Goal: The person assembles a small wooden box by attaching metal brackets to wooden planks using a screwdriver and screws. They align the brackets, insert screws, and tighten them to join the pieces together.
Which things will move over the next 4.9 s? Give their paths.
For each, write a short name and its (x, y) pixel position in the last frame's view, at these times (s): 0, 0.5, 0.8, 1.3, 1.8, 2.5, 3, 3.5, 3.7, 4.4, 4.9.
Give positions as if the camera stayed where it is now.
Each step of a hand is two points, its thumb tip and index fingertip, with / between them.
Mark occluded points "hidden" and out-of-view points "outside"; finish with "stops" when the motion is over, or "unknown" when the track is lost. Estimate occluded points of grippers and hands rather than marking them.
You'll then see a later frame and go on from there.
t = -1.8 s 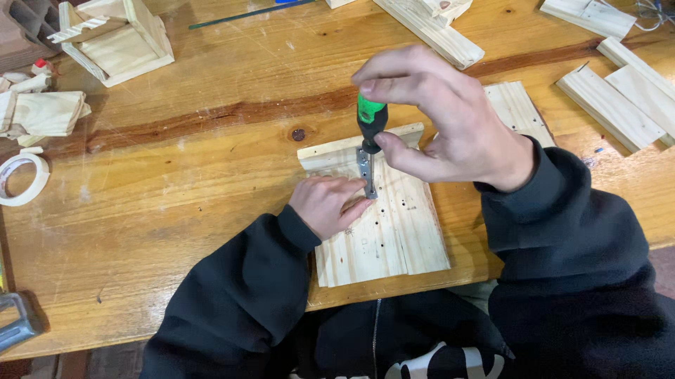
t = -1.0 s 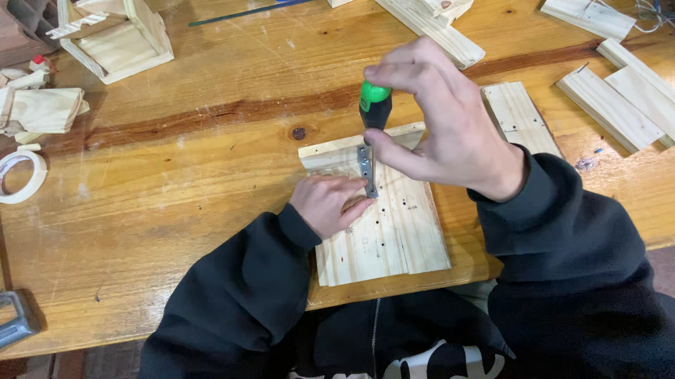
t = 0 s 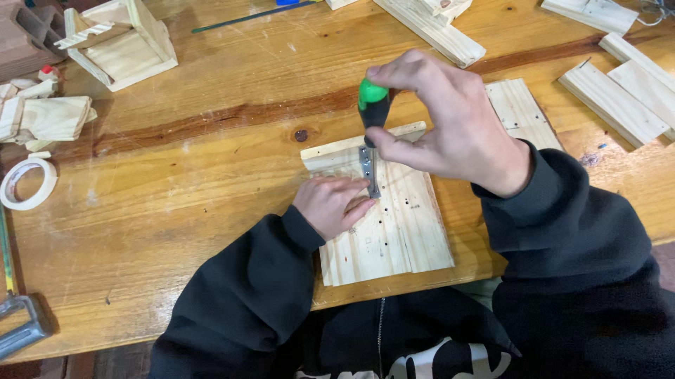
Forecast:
green and black screwdriver: (373, 120) (373, 124) (384, 134) (484, 153) (463, 205) (451, 201) stops
small silver screw: hidden hidden hidden hidden hidden hidden hidden hidden (399, 152) (349, 169) (353, 170)
left hand: (374, 200)/(367, 184) (389, 229)/(361, 214) (396, 287)/(397, 233) (391, 280)/(404, 247) (401, 274)/(404, 238) (385, 224)/(376, 191) (383, 218)/(371, 180) stops
right hand: (368, 127)/(378, 79) (368, 133)/(373, 85) (375, 138)/(378, 90) (495, 162)/(529, 131) (463, 229)/(479, 225) (463, 165)/(466, 156) (457, 146)/(457, 149) (459, 142)/(459, 145) (411, 151)/(410, 153) (364, 161)/(370, 167) (360, 165)/(370, 169)

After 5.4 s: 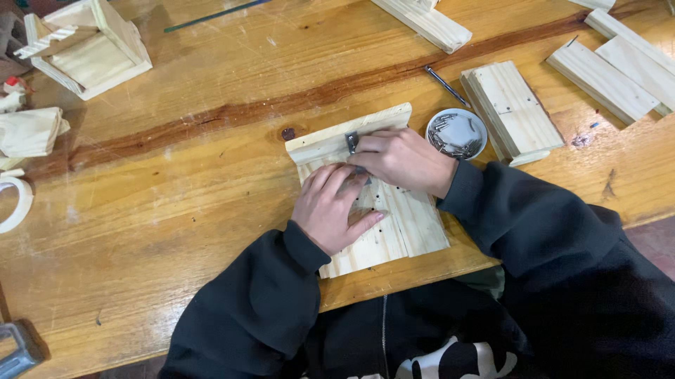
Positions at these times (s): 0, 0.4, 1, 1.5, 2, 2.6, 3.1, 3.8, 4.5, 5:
green and black screwdriver: (451, 191) (451, 191) (451, 191) (494, 143) (449, 92) (386, 88) (385, 82) (380, 94) (383, 81) (379, 82)
small silver screw: (356, 167) (359, 167) (367, 171) (367, 171) (367, 171) (375, 170) stops
left hand: (381, 214)/(365, 175) (379, 212)/(365, 175) (380, 212)/(363, 167) (389, 221)/(371, 170) (393, 222)/(376, 170) (388, 218)/(375, 176) stops
right hand: (357, 158)/(361, 162) (358, 152)/(368, 158) (438, 198)/(446, 180) (519, 159)/(530, 141) (469, 51)/outside (387, 55)/(394, 6) (361, 85)/(392, 19) (378, 73)/(387, 27) (373, 79)/(392, 38) (359, 84)/(386, 36)

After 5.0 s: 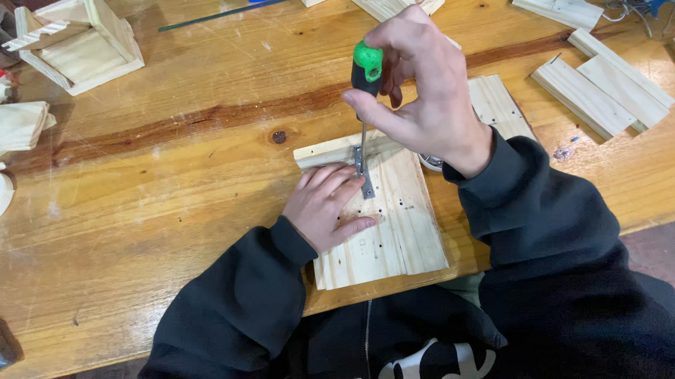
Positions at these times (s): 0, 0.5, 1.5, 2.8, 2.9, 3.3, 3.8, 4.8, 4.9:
green and black screwdriver: (365, 87) (373, 90) (373, 90) (368, 96) (369, 100) (446, 129) (480, 164) (443, 188) (443, 188)
small silver screw: (361, 175) (361, 176) (364, 177) (362, 182) hidden hidden hidden (334, 169) (334, 169)
left hand: (374, 221)/(362, 179) (374, 222)/(362, 180) (374, 223)/(363, 182) (371, 198)/(368, 188) (371, 196)/(370, 190) (366, 194)/(361, 193) (351, 191)/(348, 189) (337, 213)/(324, 186) (339, 214)/(325, 184)
right hand: (345, 88)/(372, 43) (353, 81)/(381, 48) (341, 84)/(377, 57) (335, 96)/(365, 65) (336, 94)/(368, 62) (436, 124)/(498, 85) (481, 187)/(534, 187) (420, 219)/(431, 208) (398, 246)/(405, 231)

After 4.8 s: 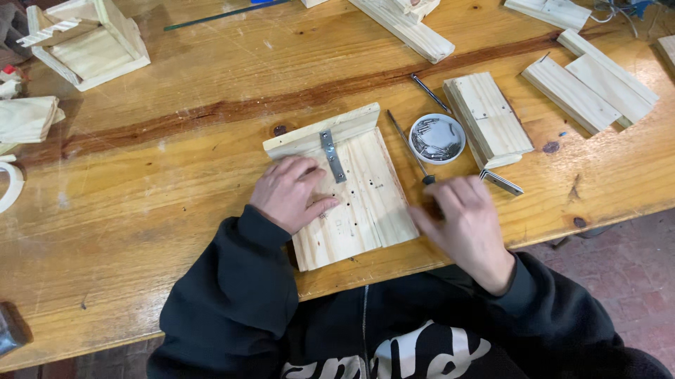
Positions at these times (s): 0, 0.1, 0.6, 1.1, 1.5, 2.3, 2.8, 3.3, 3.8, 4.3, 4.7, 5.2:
L-shaped wooden assembly with bracket: (345, 188) (345, 188) (343, 178) (336, 186) (336, 201) (332, 191) (330, 170) (320, 149) (314, 139) stops
small drilled wooden plank: (493, 116) (493, 116) (493, 116) (493, 116) (493, 116) (499, 111) (499, 112) (410, 210) (394, 229) (400, 224) (403, 229) (409, 252)
left hand: (336, 201)/(324, 175) (338, 201)/(324, 174) (336, 210)/(320, 177) (346, 230)/(311, 193) (362, 245)/(316, 217) (391, 262)/(384, 203) (379, 228)/(377, 180) (336, 200)/(356, 175) (350, 186)/(346, 171) (389, 247)/(388, 212) (385, 259)/(380, 215) (387, 259)/(389, 231)
right hand: (415, 206)/(425, 195) (393, 231)/(401, 216) (405, 207)/(399, 207) (410, 195)/(395, 194) (388, 216)/(393, 205) (496, 145)/(513, 135) (497, 147)/(536, 128) (436, 240)/(446, 199) (424, 247)/(415, 215) (468, 212)/(476, 198) (522, 200)/(525, 197) (520, 197)/(524, 192)

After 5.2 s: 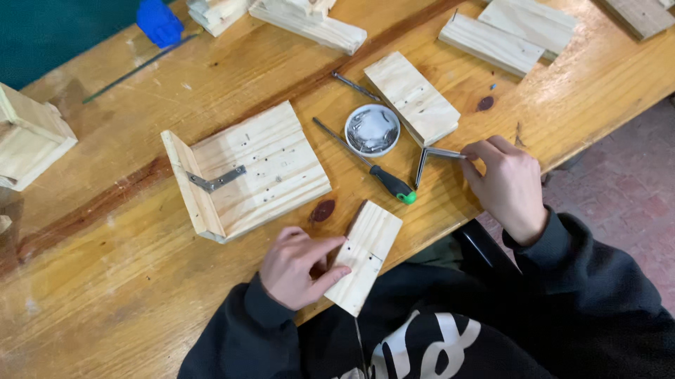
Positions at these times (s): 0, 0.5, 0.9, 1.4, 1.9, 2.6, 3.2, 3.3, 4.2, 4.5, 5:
small drilled wooden plank: (363, 257) (361, 256) (365, 246) (363, 228) (361, 228) (351, 238) (353, 237) (353, 238) (356, 238) stops
metal L-bracket: (428, 152) (430, 152) (437, 151) (355, 217) (359, 219) (362, 229) stops
left hand: (347, 269)/(342, 239) (348, 250)/(364, 226) (355, 260)/(346, 229) (350, 252)/(336, 221) (358, 257)/(352, 235) (344, 264)/(340, 232) (342, 261)/(334, 245) stops
right hand: (463, 163)/(465, 157) (469, 157)/(462, 158) (460, 136)/(452, 142) (367, 198)/(363, 205) (360, 218)/(341, 191) (365, 236)/(358, 225) (359, 233)/(350, 219) stops

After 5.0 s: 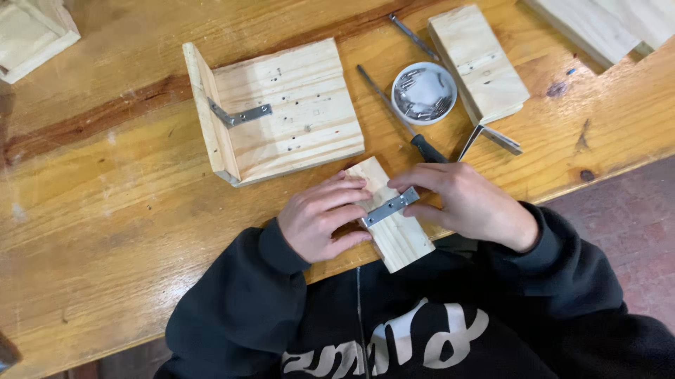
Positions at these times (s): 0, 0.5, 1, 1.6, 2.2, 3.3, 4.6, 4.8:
small silver screw: hidden hidden hidden hidden hidden (371, 189) (389, 206) (388, 205)
left hand: (373, 235)/(365, 216) (382, 218)/(379, 191) (374, 195)/(362, 192) (370, 193)/(358, 194) (368, 192)/(357, 195) (364, 189)/(373, 186) (378, 215)/(370, 217) (378, 214)/(370, 217)
right hand: (401, 211)/(391, 191) (424, 120)/(423, 113) (408, 106)/(407, 109) (406, 108)/(412, 108) (410, 106)/(411, 108) (369, 195)/(371, 177) (400, 212)/(370, 149) (398, 210)/(372, 159)

